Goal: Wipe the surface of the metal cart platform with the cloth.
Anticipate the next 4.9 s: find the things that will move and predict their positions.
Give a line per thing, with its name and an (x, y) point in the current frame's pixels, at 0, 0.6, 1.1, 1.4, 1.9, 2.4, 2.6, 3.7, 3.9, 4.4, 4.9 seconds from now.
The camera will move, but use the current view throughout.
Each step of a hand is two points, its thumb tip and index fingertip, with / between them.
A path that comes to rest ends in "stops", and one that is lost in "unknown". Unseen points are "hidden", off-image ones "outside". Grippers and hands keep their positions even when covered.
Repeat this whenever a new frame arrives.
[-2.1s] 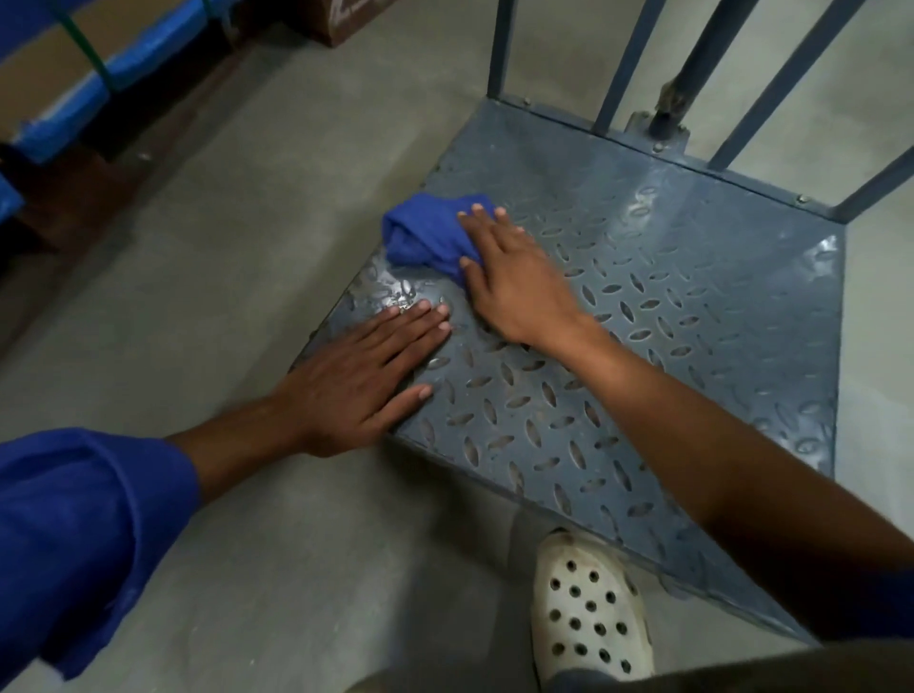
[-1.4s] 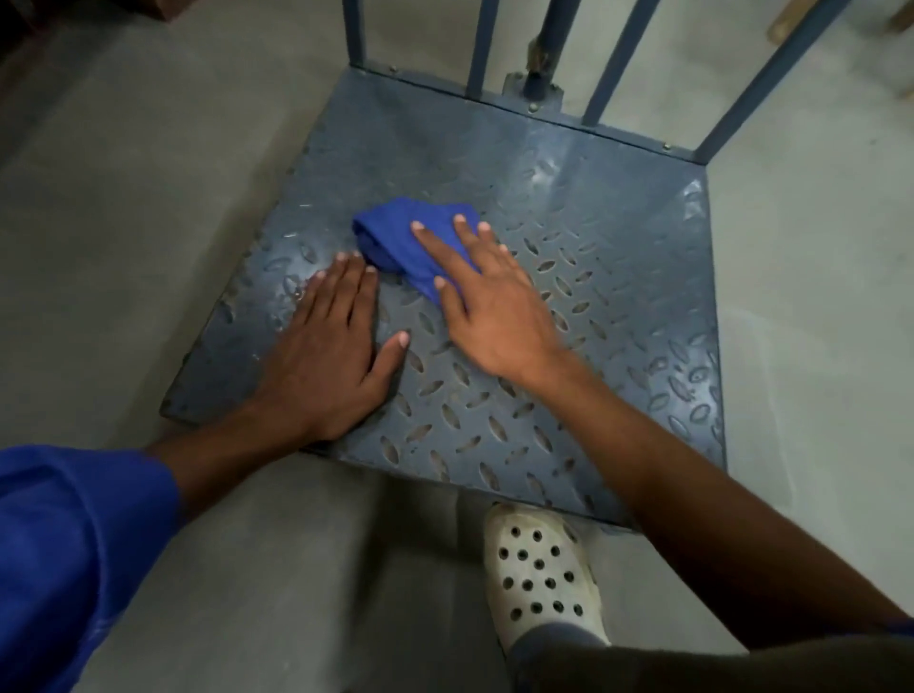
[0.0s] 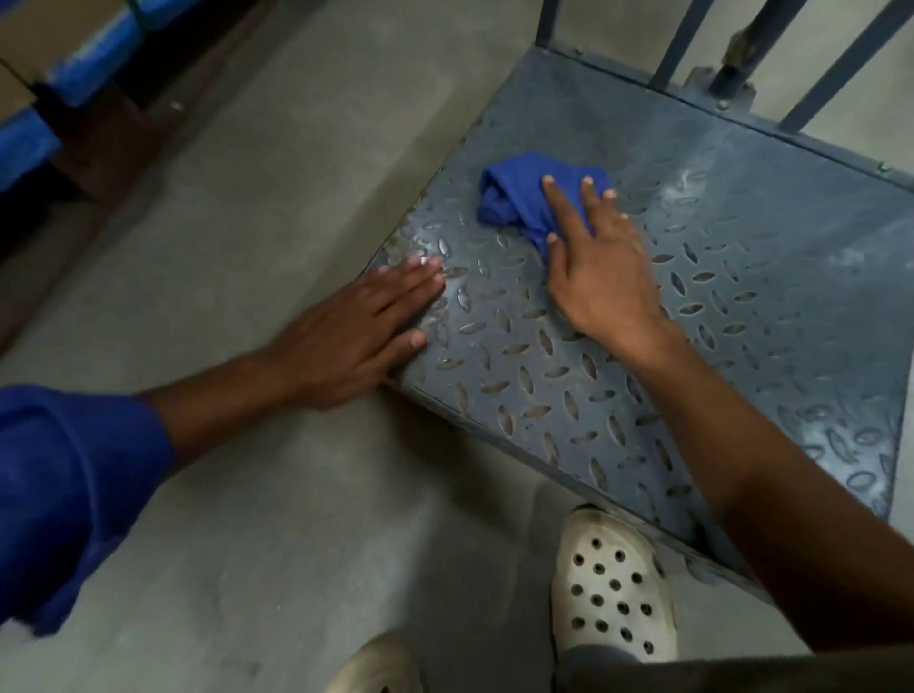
blue cloth: (536, 194) (497, 221) (487, 240) (373, 371) (473, 369) (459, 416) (602, 307) (715, 397) (650, 417) (677, 473) (786, 403)
left hand: (424, 328)/(437, 268) (461, 184)/(490, 163) (453, 182)/(492, 159) (456, 181)/(493, 154) (427, 215)/(449, 173) (441, 284)/(435, 229) (448, 303)/(439, 241) (564, 390)/(568, 318) (600, 421)/(605, 344) (631, 452)/(653, 360) (722, 390)/(720, 312)
right hand: (552, 230)/(557, 173) (544, 249)/(517, 202) (541, 247)/(496, 216) (419, 369)/(353, 353) (528, 377)/(466, 332) (515, 428)/(450, 376) (647, 335)/(602, 274) (719, 423)/(760, 373) (650, 459)/(688, 399) (674, 515)/(721, 452) (787, 443)/(844, 391)

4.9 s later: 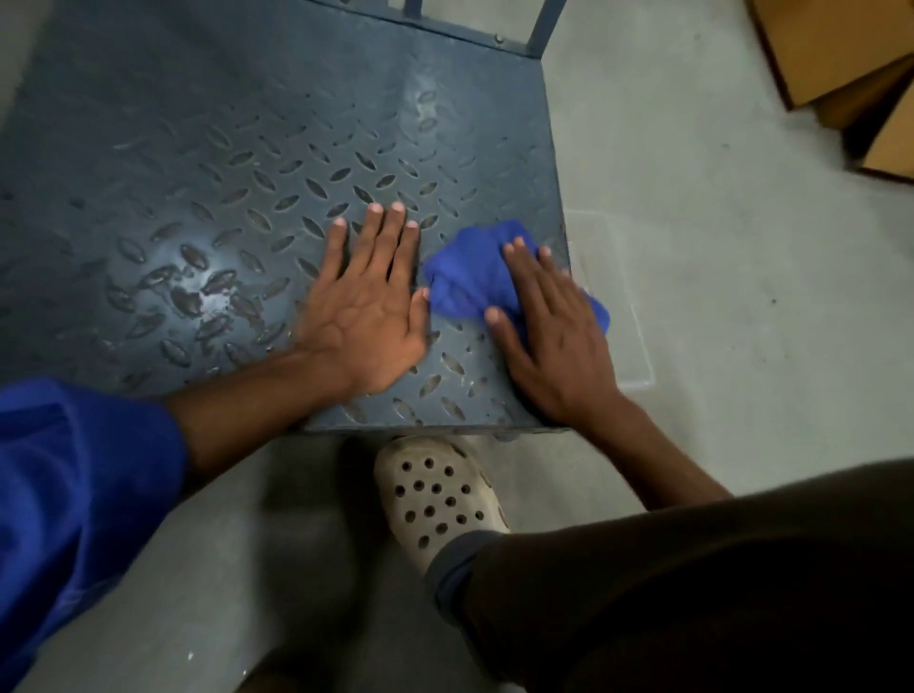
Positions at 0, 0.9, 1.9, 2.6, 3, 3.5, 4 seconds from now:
blue cloth: (483, 272) (504, 332) (503, 214) (494, 142) (429, 52) (508, 84) (501, 142)
left hand: (426, 283)/(406, 210) (439, 246)/(413, 187) (478, 224)/(448, 161) (447, 176)/(424, 118) (428, 168)/(373, 106) (409, 181)/(354, 122) (394, 204)/(354, 146)
right hand: (493, 304)/(516, 244) (512, 372)/(539, 307) (507, 249)/(536, 196) (507, 178)/(526, 133) (430, 82)/(457, 41) (514, 114)/(543, 81) (511, 169)/(538, 129)

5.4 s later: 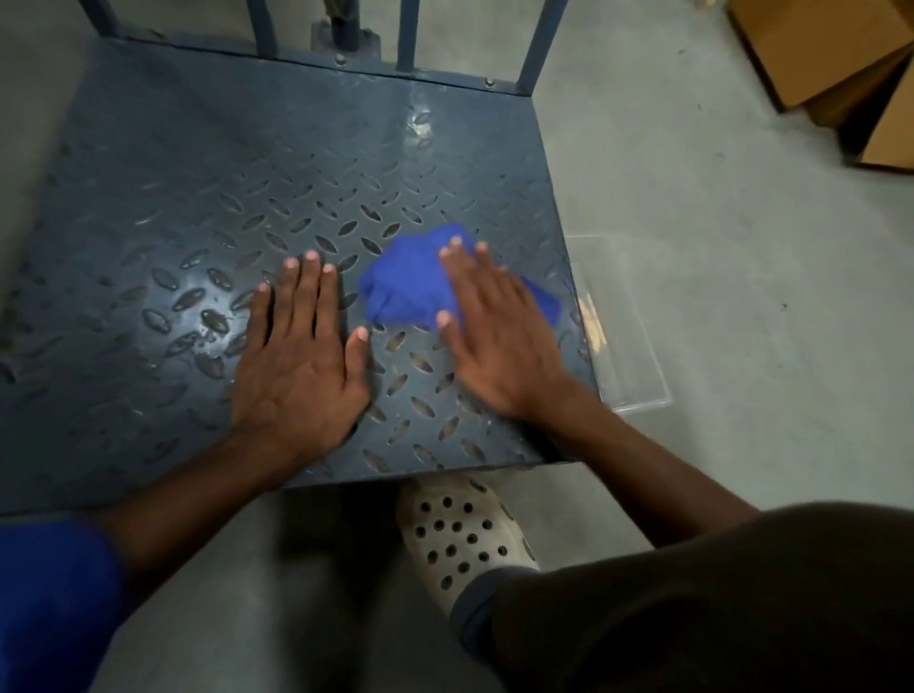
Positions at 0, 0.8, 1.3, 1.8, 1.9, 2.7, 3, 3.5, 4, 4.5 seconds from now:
blue cloth: (426, 277) (444, 304) (418, 337) (419, 395) (442, 400) (422, 256) (464, 163) (305, 90) (258, 106) (201, 79)
left hand: (354, 325)/(320, 262) (366, 324)/(333, 262) (370, 329)/(337, 262) (375, 322)/(342, 259) (366, 322)/(333, 255) (339, 270)/(288, 209) (338, 211)/(285, 156) (322, 214)/(262, 163) (299, 218)/(233, 166) (266, 214)/(174, 167)
right hand: (446, 305)/(456, 246) (463, 333)/(476, 272) (445, 369)/(452, 303) (444, 431)/(446, 359) (471, 434)/(475, 359) (447, 279)/(460, 239) (473, 185)/(493, 145) (350, 108)/(353, 72) (312, 112)/(290, 67) (234, 99)/(245, 67)

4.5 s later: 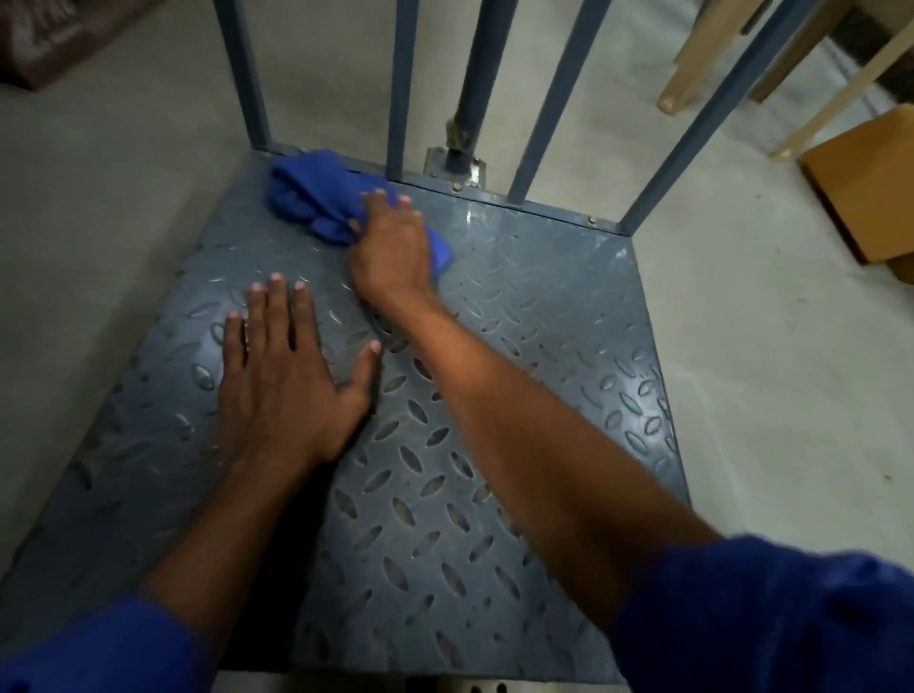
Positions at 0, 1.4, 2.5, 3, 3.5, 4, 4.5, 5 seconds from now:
blue cloth: (334, 197) (607, 291) (337, 246) (400, 251) outside (601, 308) (407, 335) (447, 319)
left hand: (373, 334)/(294, 275) (423, 411)/(376, 348) (391, 411)/(316, 342) (355, 416)/(263, 344) (258, 478)/(193, 412) (423, 441)/(357, 365) (449, 445)/(384, 373) (428, 462)/(359, 381)
right hand: (360, 217)/(374, 190) (606, 316)/(640, 276) (368, 268)/(369, 217) (394, 271)/(441, 237) (67, 317)/(43, 259) (626, 340)/(637, 313) (443, 357)/(428, 295) (461, 355)/(468, 288)

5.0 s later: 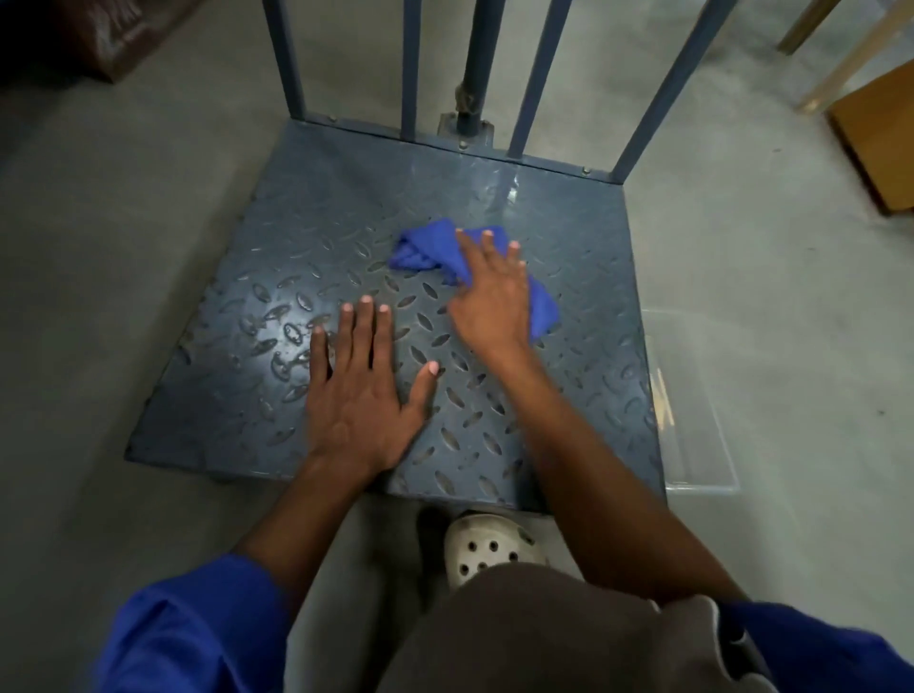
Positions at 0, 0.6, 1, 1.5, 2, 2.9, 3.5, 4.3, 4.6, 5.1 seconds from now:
blue cloth: (450, 253) (369, 263) (388, 267) (118, 284) (595, 300) (296, 321) (241, 307) (509, 350) (573, 396) (511, 396)
left hand: (431, 355)/(378, 298) (377, 360)/(320, 308) (342, 367)/(281, 315) (319, 378)/(262, 329) (439, 383)/(391, 322) (330, 455)/(268, 387) (261, 478)/(200, 403) (330, 528)/(320, 428) (342, 545)/(346, 453) (282, 550)/(299, 468)
right hand: (462, 283)/(467, 227) (387, 289)/(374, 224) (379, 288)/(405, 235) (201, 292)/(147, 249) (595, 330)/(623, 294) (358, 344)/(327, 278) (311, 341)/(287, 282) (551, 397)/(555, 336) (563, 431)/(600, 385) (497, 434)/(533, 379)

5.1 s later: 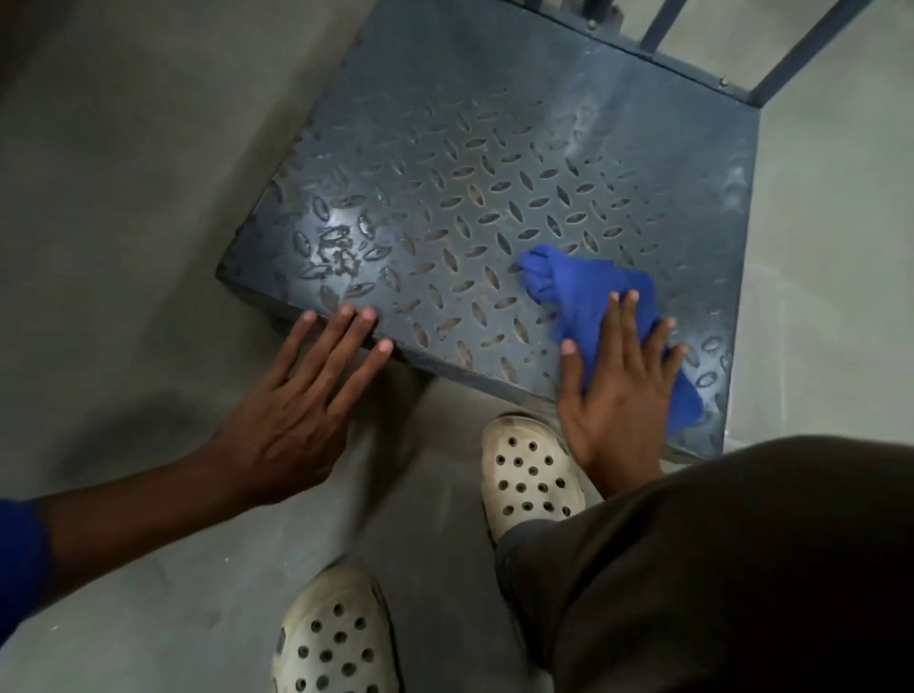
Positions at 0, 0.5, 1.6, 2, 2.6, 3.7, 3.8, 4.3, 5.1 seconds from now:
blue cloth: (593, 303) (509, 268) (350, 306) (428, 336) (607, 384) (704, 234) (704, 201) (716, 131) (713, 154)
left hand: (343, 399)/(374, 324) (307, 394)/(323, 308) (309, 384)/(281, 293) (380, 383)/(372, 300) (473, 360)/(472, 286) (649, 216)/(649, 172) (642, 189)/(648, 147) (656, 144)/(656, 101) (660, 163)/(657, 114)
right hand: (571, 336)/(618, 292) (501, 314)/(540, 260) (427, 318)/(359, 301) (501, 338)/(425, 339) (649, 405)/(592, 402) (694, 234)/(727, 212) (696, 207)/(732, 179) (704, 142)/(735, 128) (717, 167)/(736, 152)

